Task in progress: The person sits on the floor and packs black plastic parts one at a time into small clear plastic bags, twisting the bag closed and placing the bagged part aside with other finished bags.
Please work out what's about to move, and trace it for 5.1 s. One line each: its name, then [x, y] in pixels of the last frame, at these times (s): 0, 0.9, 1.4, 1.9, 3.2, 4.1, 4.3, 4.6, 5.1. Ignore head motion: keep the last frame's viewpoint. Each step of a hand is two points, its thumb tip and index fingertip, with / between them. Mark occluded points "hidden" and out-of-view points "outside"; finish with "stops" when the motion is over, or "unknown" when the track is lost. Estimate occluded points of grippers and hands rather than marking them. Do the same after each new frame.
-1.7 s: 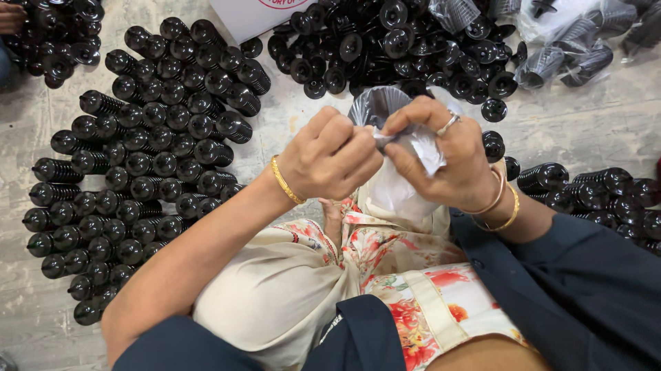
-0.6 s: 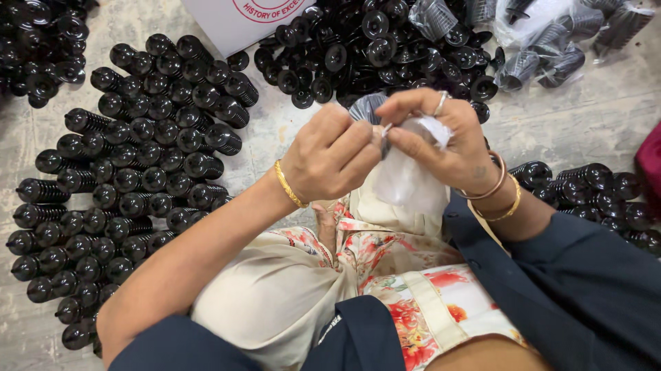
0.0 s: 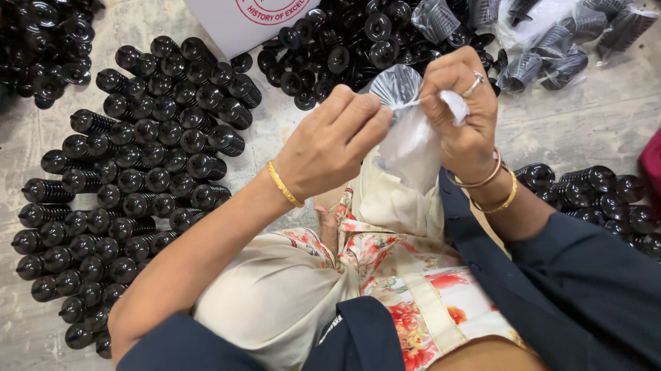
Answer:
black ribbed plastic part in a clear bag: [397, 89] [375, 113] [376, 115] [360, 109] [363, 148] [361, 112] [364, 112] [368, 117] [370, 117]
bunch of empty clear plastic bags: [415, 139] [416, 135] [413, 141] [407, 154] [405, 159] [406, 166] [411, 164] [412, 155] [406, 166]
left hand: [370, 131]/[385, 108] [358, 124]/[357, 84] [350, 120]/[354, 113] [372, 154]/[373, 145] [357, 149]/[368, 133] [356, 138]/[365, 134] [359, 140]/[368, 135] [359, 144]/[372, 135] [365, 147]/[373, 141]
right hand: [419, 96]/[425, 101] [407, 91]/[411, 92] [408, 98]/[409, 100] [387, 109]/[388, 108] [383, 132]/[395, 93] [391, 127]/[395, 118] [384, 139]/[383, 131] [386, 142]/[388, 130] [397, 131]/[399, 123]

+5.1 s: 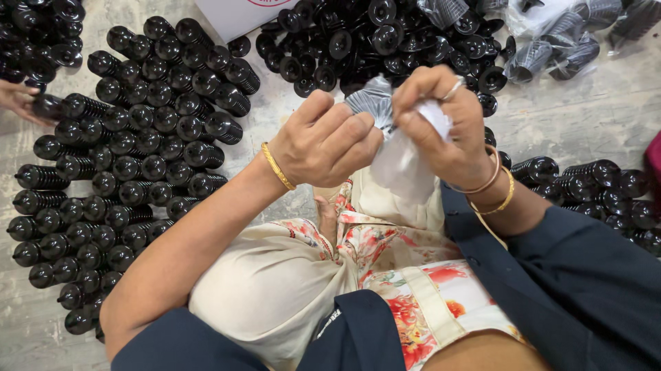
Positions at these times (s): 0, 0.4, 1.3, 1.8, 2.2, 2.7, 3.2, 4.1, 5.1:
black ribbed plastic part in a clear bag: [372, 105] [369, 105] [377, 125] [376, 147] [373, 149] [366, 141] [370, 142] [254, 119] [273, 141]
bunch of empty clear plastic bags: [408, 157] [409, 158] [410, 156] [409, 157] [404, 159] [394, 169] [395, 164] [395, 145] [380, 144]
left hand: [366, 136]/[374, 130] [363, 139]/[375, 128] [367, 137]/[374, 121] [387, 140]/[388, 118] [376, 133]/[382, 119] [364, 120]/[368, 108] [379, 132]/[379, 118] [223, 93]/[219, 98] [268, 154]/[278, 133]
right hand: [399, 120]/[402, 112] [393, 129]/[393, 123] [411, 115]/[409, 113] [402, 121]/[401, 121] [393, 124]/[397, 111] [371, 159]/[382, 126] [376, 134]/[385, 115] [374, 115]/[380, 109] [351, 121]/[354, 119]

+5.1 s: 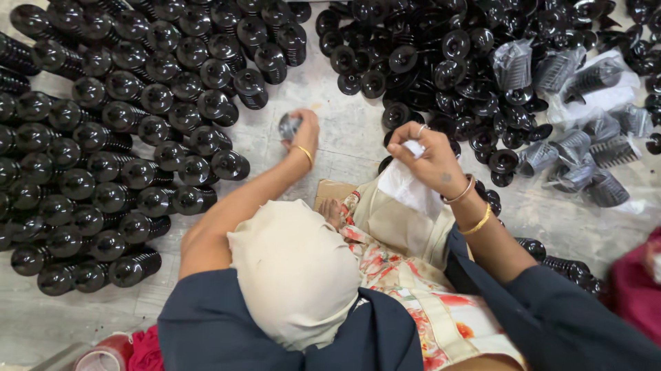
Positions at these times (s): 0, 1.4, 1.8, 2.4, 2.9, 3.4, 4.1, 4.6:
black ribbed plastic part in a clear bag: [290, 127] [421, 181] [453, 209] [484, 186] [468, 215] [525, 192] [438, 204] [485, 118]
bunch of empty clear plastic bags: [409, 181] [443, 206] [467, 221] [523, 209] [507, 228] [559, 254] [485, 252] [477, 236]
left hand: [279, 138]/[297, 120] [493, 141]/[513, 107] [482, 198]/[499, 182] [484, 150]/[489, 146] [457, 177]/[495, 192] [453, 161]/[486, 171] [458, 158]/[479, 157] [461, 160]/[483, 162]
right hand: [390, 147]/[394, 146] [447, 158]/[455, 155] [475, 181]/[474, 179] [582, 182]/[577, 161] [477, 189]/[483, 169] [590, 166]/[577, 196] [493, 180]/[474, 177] [487, 176]/[478, 171]

